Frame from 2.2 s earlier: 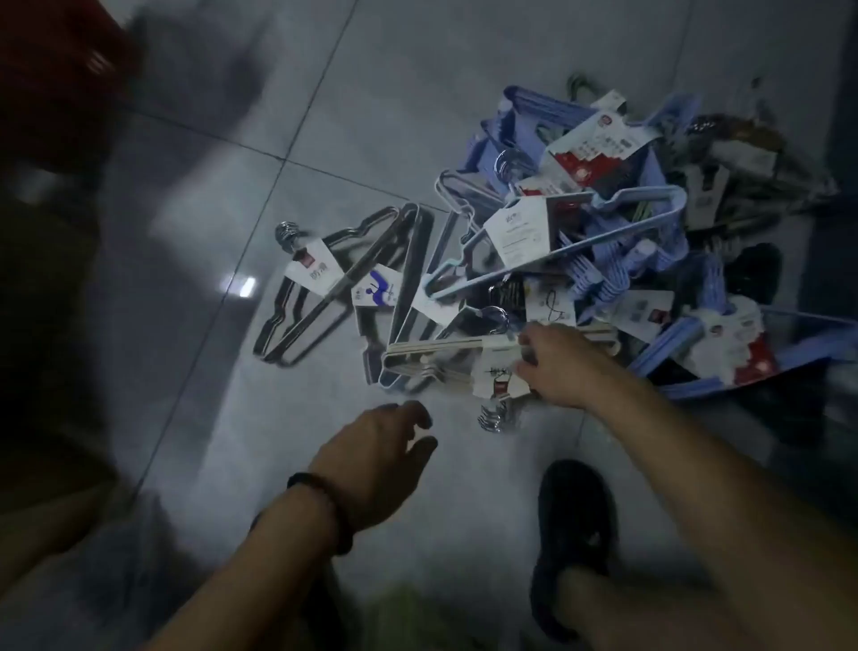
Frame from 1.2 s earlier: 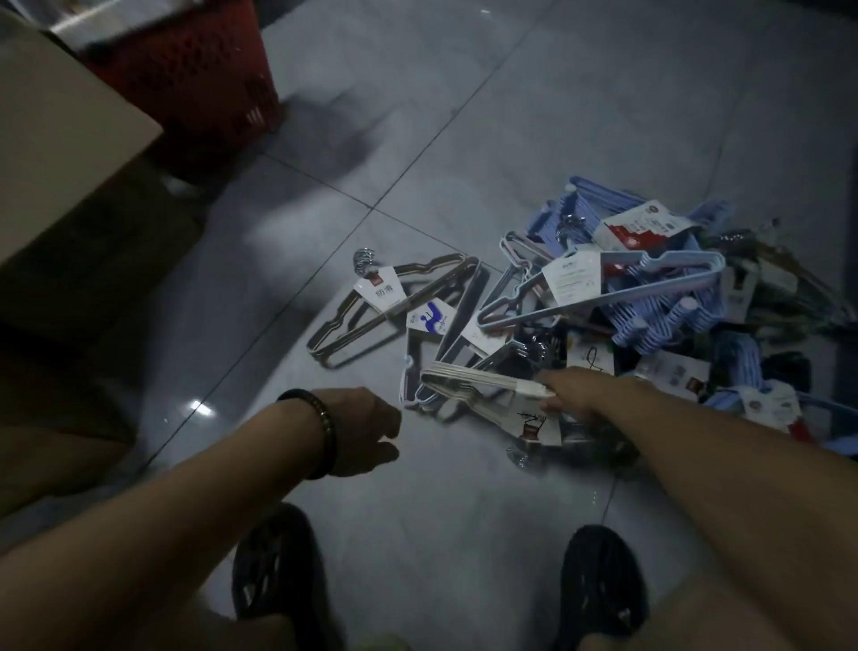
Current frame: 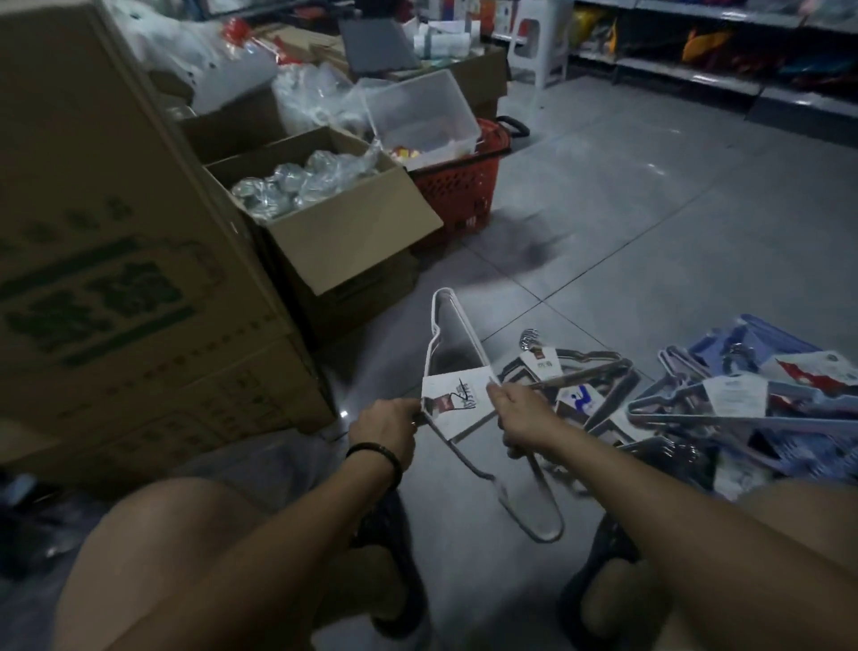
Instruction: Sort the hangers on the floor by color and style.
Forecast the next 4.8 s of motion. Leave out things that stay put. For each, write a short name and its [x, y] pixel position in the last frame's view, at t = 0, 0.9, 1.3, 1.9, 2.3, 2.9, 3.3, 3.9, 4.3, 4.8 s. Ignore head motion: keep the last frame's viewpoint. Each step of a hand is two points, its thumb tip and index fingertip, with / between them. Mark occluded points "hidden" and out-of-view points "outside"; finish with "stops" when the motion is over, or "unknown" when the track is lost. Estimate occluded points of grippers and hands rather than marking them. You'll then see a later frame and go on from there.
beige hanger bundle: [459, 400] [448, 446] [446, 446] [442, 425] [440, 435] [440, 435] hidden hidden hidden hidden
beige hanger bundle: [544, 365] [544, 365] [542, 366] [523, 357] [446, 395] [438, 432] [448, 444] [429, 411] [424, 402] [425, 404]
left hand: [412, 419]/[427, 407] [450, 473]/[438, 442] [466, 520]/[448, 477] [462, 454]/[450, 461] [457, 426]/[453, 445] [450, 492]/[455, 483] [455, 483]/[431, 476] [414, 430]/[414, 430] [438, 435]/[413, 422] [599, 465]/[594, 438]
right hand: [489, 385]/[487, 405] [475, 420]/[481, 413] [470, 410]/[488, 399] [498, 405]/[514, 408] [469, 501]/[466, 487] [474, 509]/[477, 501] [466, 508]/[481, 502] [445, 441]/[448, 451] [468, 446]/[474, 447] [619, 451]/[618, 462]

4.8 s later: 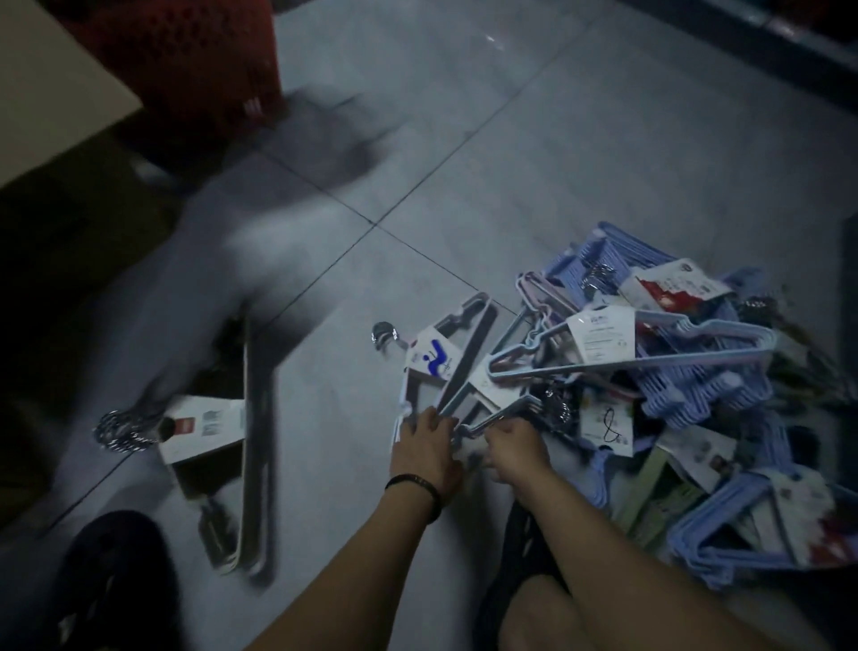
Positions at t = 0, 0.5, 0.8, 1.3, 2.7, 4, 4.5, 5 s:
pastel pink and blue hanger bundle: [493, 385] [498, 383] [493, 414] [518, 418] [349, 427] [341, 433] [346, 470] [346, 470]
pastel pink and blue hanger bundle: [434, 356] [434, 356] [434, 356] [434, 356] [434, 356] [437, 356] [357, 429] [308, 420]
left hand: [462, 462]/[453, 421] [454, 441]/[455, 429] [450, 486]/[448, 471] [475, 553]/[480, 531] [342, 472]/[336, 446] [378, 452]/[385, 457] [379, 493]/[358, 481] [308, 497]/[311, 477]
right hand: [484, 436]/[484, 449] [496, 422]/[494, 429] [489, 437]/[478, 446] [536, 466]/[507, 470] [369, 459]/[365, 440] [429, 435]/[418, 424] [374, 595]/[365, 595] [381, 525]/[392, 496]

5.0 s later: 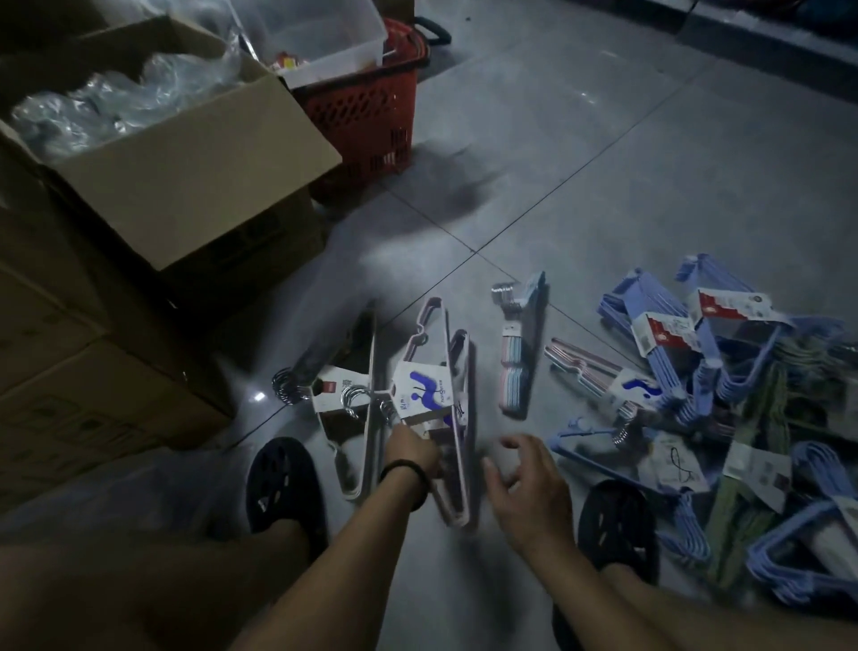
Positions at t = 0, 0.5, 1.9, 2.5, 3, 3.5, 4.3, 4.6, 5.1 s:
pastel pink and blue hanger bundle: [424, 392] [440, 403] [450, 409] [450, 409] [450, 409] [450, 409] [450, 409] [450, 409] hidden
pastel pink and blue hanger bundle: [517, 336] [517, 336] [494, 320] [506, 299] [508, 297] [490, 371] [463, 408] [472, 356] [461, 390]
left hand: [425, 444]/[426, 432] [434, 443]/[433, 431] [469, 441]/[452, 398] [474, 443]/[462, 407] [483, 385]/[465, 379] [457, 377]/[399, 309] [418, 371]/[420, 373] [433, 355]/[444, 369] [408, 376]/[394, 374]
right hand: [486, 461]/[495, 442] [458, 466]/[452, 456] [475, 419]/[497, 377] [503, 339]/[511, 331] [530, 335]/[530, 324] [618, 346]/[613, 362] [556, 339]/[568, 307] [493, 401]/[489, 384] [472, 427]/[468, 424]

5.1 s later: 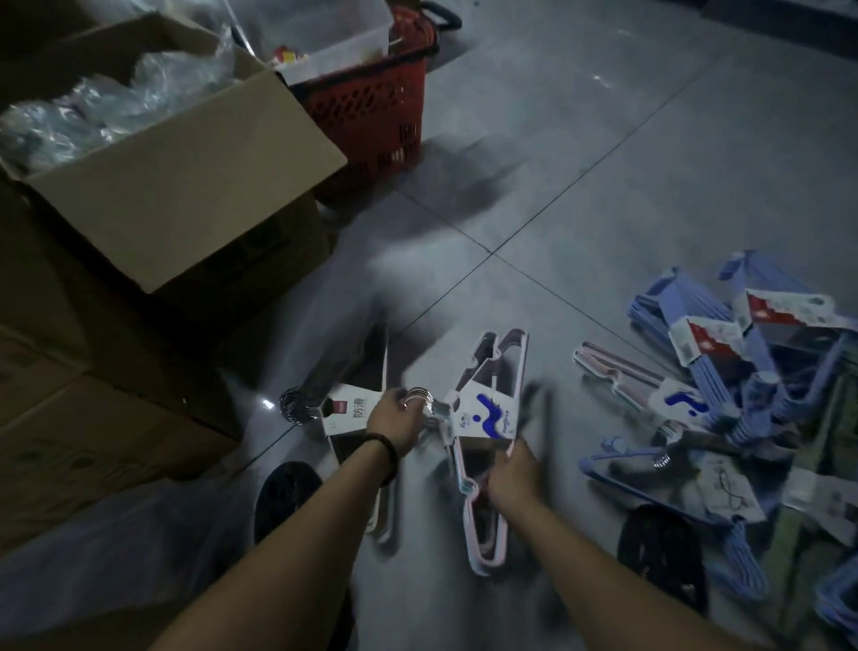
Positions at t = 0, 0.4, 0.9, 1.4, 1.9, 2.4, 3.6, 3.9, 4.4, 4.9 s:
pastel pink and blue hanger bundle: [681, 404] [681, 404] [681, 404] [681, 404] [698, 398] [667, 347] [479, 403] [464, 405] [475, 402] [477, 404]
left hand: [425, 398]/[410, 395] [417, 423]/[415, 405] [438, 418]/[420, 411] [660, 454]/[640, 442] [686, 430]/[679, 442] [638, 331]/[649, 341] [460, 446]/[434, 429] [460, 464]/[452, 430] [461, 455]/[450, 414] [529, 468]/[523, 447]
right hand: [497, 452]/[492, 448] [487, 447]/[494, 433] [487, 451]/[495, 441] [740, 442]/[762, 463] [736, 455]/[737, 416] [732, 408]/[734, 398] [494, 470]/[502, 460] [488, 455]/[485, 450] [480, 457]/[490, 444] [713, 562]/[741, 597]

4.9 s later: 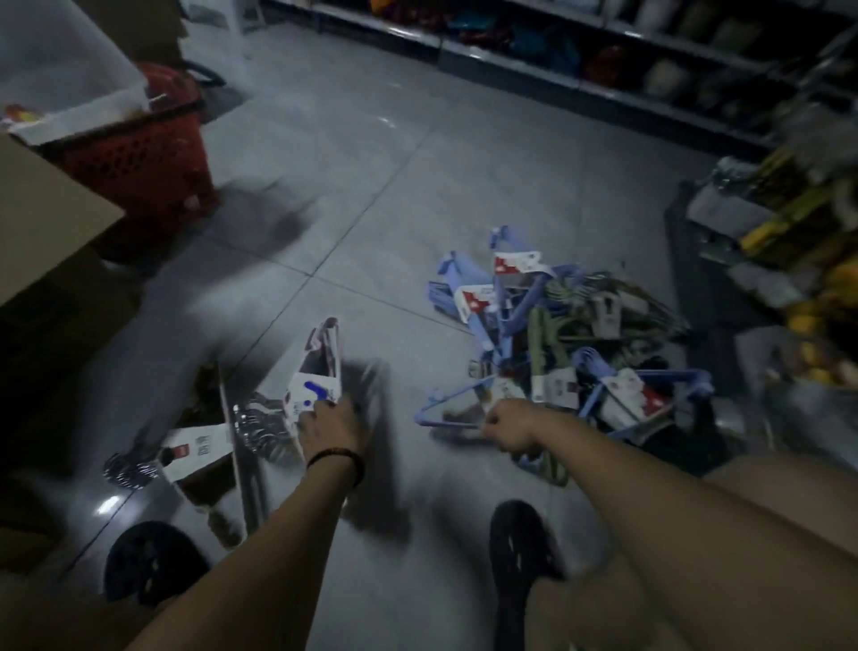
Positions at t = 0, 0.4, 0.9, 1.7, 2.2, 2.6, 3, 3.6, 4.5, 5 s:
blue hanger bundle with label marked 8: [501, 397] [510, 397] [501, 409] [444, 410] [446, 386] [416, 398] [422, 417] stops
blue hanger bundle with red and white label: [633, 397] [633, 397] [633, 397] [633, 397] [633, 397] [633, 397] [633, 397] [633, 397] [638, 395] [649, 361]
left hand: [358, 425]/[352, 413] [463, 423]/[448, 395] [452, 412]/[447, 412] [415, 342]/[424, 339] [427, 460]/[415, 404] [404, 448]/[392, 403] [414, 460]/[409, 418] [475, 458]/[471, 449] [605, 459]/[599, 432] [585, 408]/[586, 394]
right hand: [473, 429]/[491, 443] [547, 420]/[560, 436] [550, 415]/[548, 426] [525, 420]/[517, 387] [496, 427]/[500, 449] [444, 428]/[446, 442] [451, 447]/[453, 447] [531, 421]/[535, 424] [611, 418]/[601, 435] [627, 396]/[622, 403]

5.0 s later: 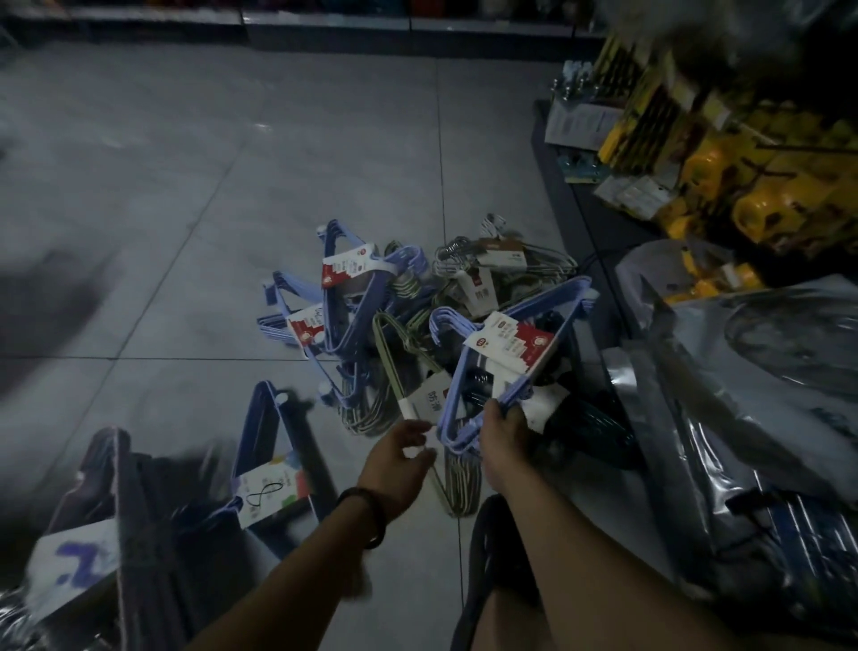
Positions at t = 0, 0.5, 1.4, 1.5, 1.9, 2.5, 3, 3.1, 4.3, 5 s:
blue hanger bundle with red and white label: [509, 344] [286, 340] outside outside outside [21, 443] [38, 436] stops
blue hanger bundle with red and white label: [350, 264] [350, 264] [350, 264] [350, 264] [350, 264] [350, 264] [350, 264] [350, 264] [339, 269] [147, 261]
left hand: [431, 447]/[432, 424] [265, 438]/[264, 426] outside outside [9, 499]/[5, 483] [41, 455]/[19, 462] [292, 372]/[289, 352] [311, 361]/[309, 337] [305, 358]/[311, 338] [53, 257]/[71, 264]
right hand: [488, 403]/[491, 407] [317, 460]/[313, 456] outside outside [9, 477]/[25, 458] [77, 431]/[105, 404] [346, 350]/[350, 346] [350, 349]/[354, 345] [303, 324]/[317, 319] [144, 367]/[147, 326]

